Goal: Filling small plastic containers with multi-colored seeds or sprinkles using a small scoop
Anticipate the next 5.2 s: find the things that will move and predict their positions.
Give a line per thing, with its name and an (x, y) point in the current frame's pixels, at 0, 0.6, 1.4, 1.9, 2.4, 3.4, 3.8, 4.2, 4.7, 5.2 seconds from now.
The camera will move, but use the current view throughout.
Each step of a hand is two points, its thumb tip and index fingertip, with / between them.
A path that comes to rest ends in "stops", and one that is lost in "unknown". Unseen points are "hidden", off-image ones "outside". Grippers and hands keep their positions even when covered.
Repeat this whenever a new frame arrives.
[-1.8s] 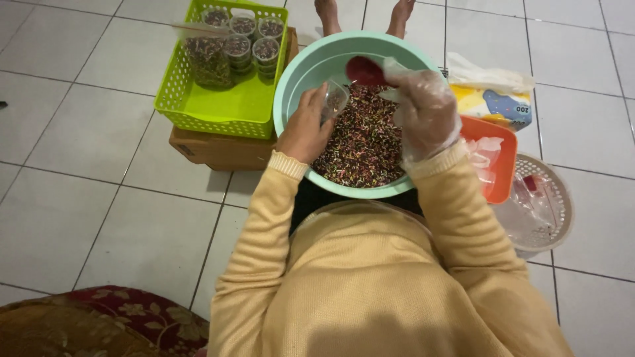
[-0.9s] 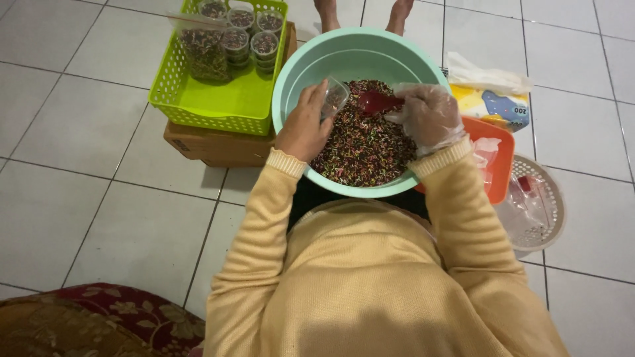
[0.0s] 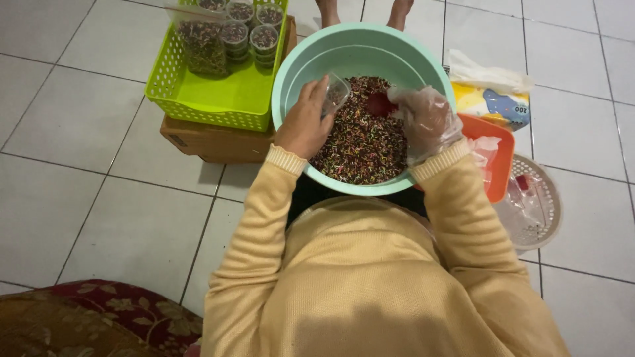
small dark red scoop: (381, 104) (384, 90) (376, 105) (378, 102) (364, 72) (383, 93) (364, 73) (368, 105) (380, 108) (383, 86)
right hand: (401, 90)/(392, 96) (418, 85)/(401, 78) (387, 98)/(373, 98) (405, 97)/(392, 91) (399, 69)/(377, 65) (408, 91)/(396, 82) (398, 75)/(384, 71) (388, 104)/(374, 99) (396, 103)/(382, 100) (412, 83)/(393, 75)

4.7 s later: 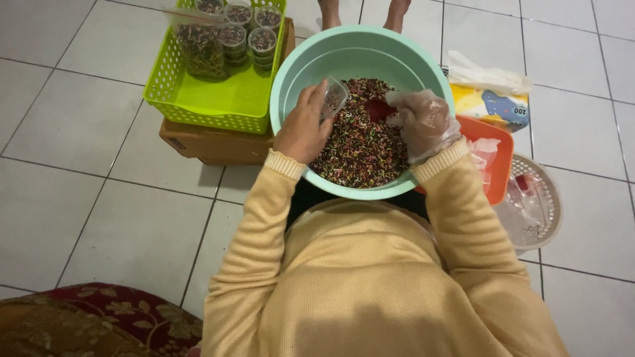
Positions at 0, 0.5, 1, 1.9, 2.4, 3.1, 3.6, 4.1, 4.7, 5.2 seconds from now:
small dark red scoop: (379, 110) (381, 88) (375, 77) (378, 108) (369, 80) (383, 106) (378, 111) (377, 96) (381, 93) (379, 109)
right hand: (394, 105)/(380, 102) (410, 85)/(391, 78) (411, 75)/(390, 72) (402, 108)/(392, 105) (401, 82)/(389, 76) (409, 106)/(399, 104) (400, 112)/(384, 107) (393, 98)/(384, 95) (387, 82)/(381, 77) (395, 107)/(384, 108)

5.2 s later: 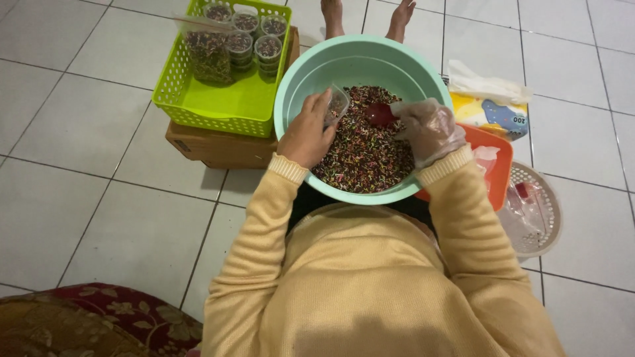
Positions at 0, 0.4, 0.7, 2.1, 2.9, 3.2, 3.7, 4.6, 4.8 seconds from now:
small dark red scoop: (382, 115) (380, 96) (360, 89) (361, 84) (377, 108) (365, 89) (384, 100) (380, 97) (360, 87)
right hand: (398, 114)/(387, 114) (405, 95)/(389, 94) (396, 91)/(376, 92) (399, 91)/(377, 88) (394, 110)/(380, 107) (396, 96)/(376, 93) (397, 89)/(383, 94) (410, 98)/(393, 91) (395, 95)/(371, 88)

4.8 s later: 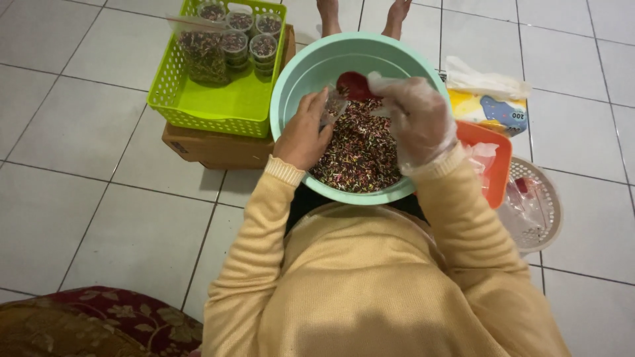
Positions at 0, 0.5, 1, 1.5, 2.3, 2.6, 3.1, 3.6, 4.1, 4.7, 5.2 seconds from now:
small dark red scoop: (356, 87) (375, 114) (377, 114) (364, 90) (388, 162) (387, 133) (391, 110) (387, 101) (369, 77) (377, 110) (380, 101)
right hand: (392, 95)/(367, 88) (387, 91)/(379, 89) (393, 115)/(385, 111) (401, 90)/(378, 87) (427, 148)/(422, 146) (413, 116)/(413, 116) (389, 98)/(387, 109) (407, 109)/(397, 96) (395, 85)/(382, 81) (396, 91)/(399, 96) (398, 99)/(388, 92)

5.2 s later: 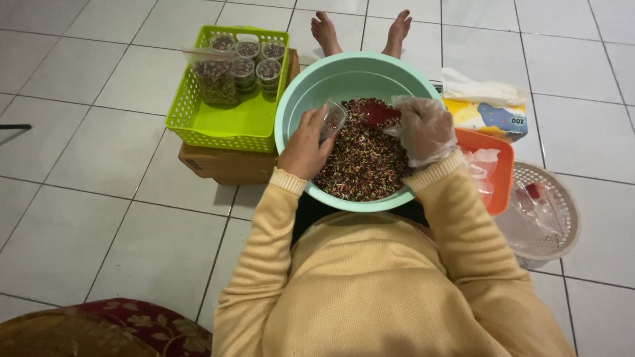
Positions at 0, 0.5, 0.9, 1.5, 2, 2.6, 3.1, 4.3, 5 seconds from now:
small dark red scoop: (378, 112) (363, 95) (382, 121) (378, 99) (378, 98) (383, 126) (379, 107) (381, 121) (353, 100)
right hand: (395, 109)/(385, 103) (390, 95)/(376, 92) (401, 108)/(394, 109) (404, 94)/(393, 88) (406, 105)/(396, 97) (396, 132)/(392, 125) (402, 110)/(394, 105) (390, 129)/(385, 122) (379, 104)/(371, 101)

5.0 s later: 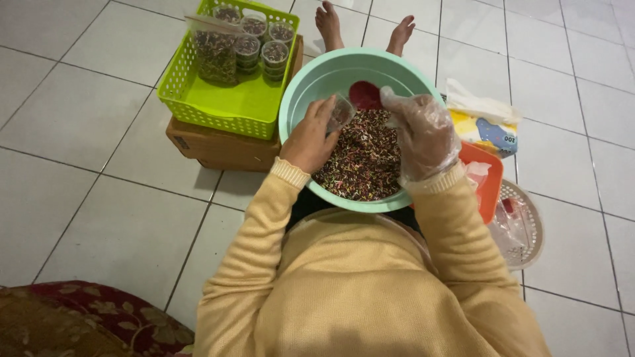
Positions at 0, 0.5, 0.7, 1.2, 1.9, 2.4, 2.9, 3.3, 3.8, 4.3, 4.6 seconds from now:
small dark red scoop: (366, 96) (383, 125) (384, 126) (384, 101) (377, 126) (378, 124) (361, 104) (389, 124) (386, 128) (368, 100) (391, 123)
right hand: (392, 104)/(384, 100) (399, 121)/(391, 120) (400, 128)/(391, 125) (406, 106)/(397, 101) (388, 130)/(380, 125) (389, 125)/(384, 120) (394, 114)/(374, 110) (404, 115)/(395, 110) (408, 114)/(406, 115) (403, 104)/(386, 103) (402, 118)/(402, 115)

